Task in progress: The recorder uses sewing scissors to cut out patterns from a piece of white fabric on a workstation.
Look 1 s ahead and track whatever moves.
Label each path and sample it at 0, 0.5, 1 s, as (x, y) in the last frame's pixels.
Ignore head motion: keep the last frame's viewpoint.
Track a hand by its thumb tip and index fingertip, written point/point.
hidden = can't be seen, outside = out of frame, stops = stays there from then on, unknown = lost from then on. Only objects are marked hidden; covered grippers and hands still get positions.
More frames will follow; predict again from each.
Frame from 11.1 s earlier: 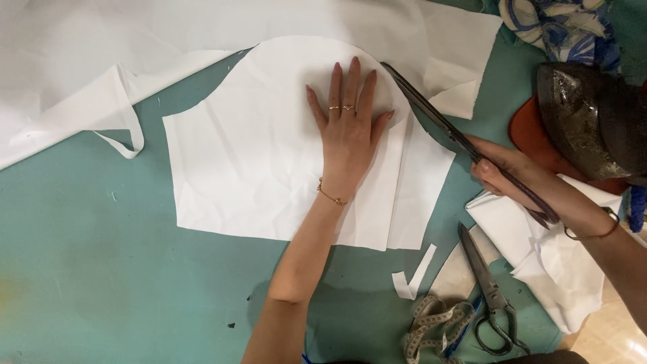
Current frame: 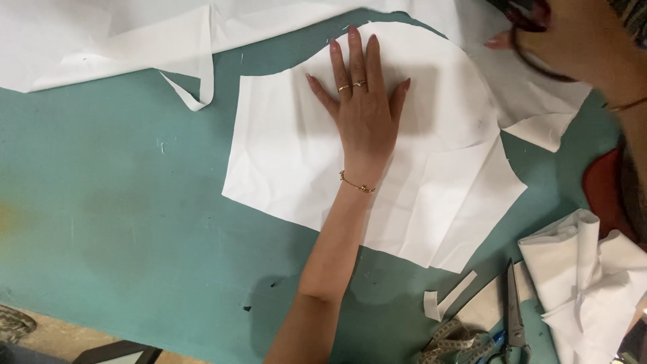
large dark tailor's shears with reddish-brown handles: (520, 18) (537, 66) hidden
left hand: (408, 78)/(371, 39) (405, 75)/(373, 35) (301, 127)/(281, 100)
right hand: (497, 53)/(521, 12) (479, 164)/(501, 129) (310, 342)/(315, 321)

